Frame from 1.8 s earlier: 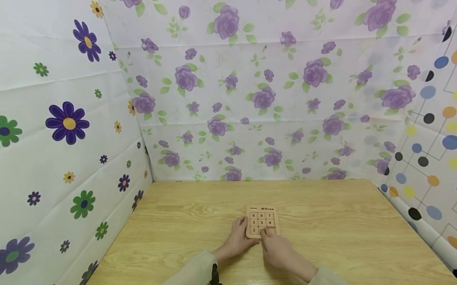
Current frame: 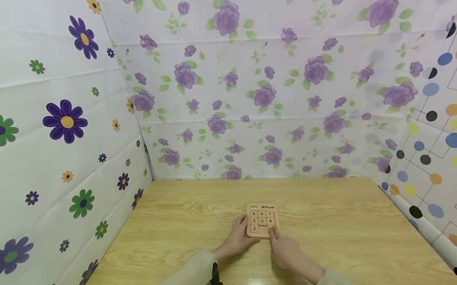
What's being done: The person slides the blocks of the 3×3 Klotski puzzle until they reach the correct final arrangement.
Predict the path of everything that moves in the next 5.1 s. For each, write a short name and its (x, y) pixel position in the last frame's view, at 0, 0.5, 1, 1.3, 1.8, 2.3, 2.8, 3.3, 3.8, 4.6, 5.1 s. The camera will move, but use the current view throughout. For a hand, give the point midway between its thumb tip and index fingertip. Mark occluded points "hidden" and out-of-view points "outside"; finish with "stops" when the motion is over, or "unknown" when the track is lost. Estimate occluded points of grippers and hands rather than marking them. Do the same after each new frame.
wooden number 2 tile: (254, 229) (254, 229) (254, 229) (254, 229) (255, 229) (258, 229) (262, 228) stops
right hand: (267, 235) (267, 234) (260, 234) (257, 234) (251, 235) (253, 235) (256, 235) (259, 236) (259, 237) (259, 236) (256, 232)

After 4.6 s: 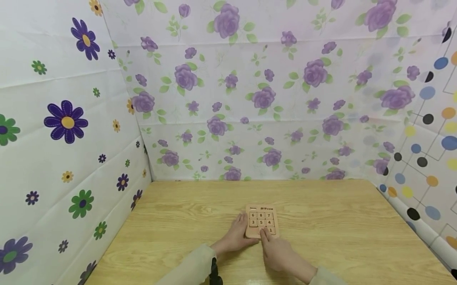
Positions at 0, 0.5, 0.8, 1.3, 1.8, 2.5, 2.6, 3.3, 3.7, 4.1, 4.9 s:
right hand: (258, 238) (255, 234) (252, 231) (250, 229) (249, 232) (249, 236) (249, 236) (249, 231) (249, 225) stops

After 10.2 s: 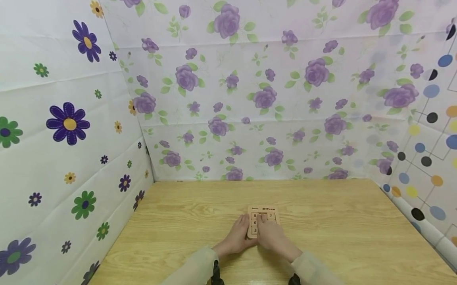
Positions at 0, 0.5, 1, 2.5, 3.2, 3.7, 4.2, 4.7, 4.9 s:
right hand: (255, 220) (260, 220) (265, 220) (255, 225) (254, 225) (253, 224) (258, 225) (264, 225) (264, 227)

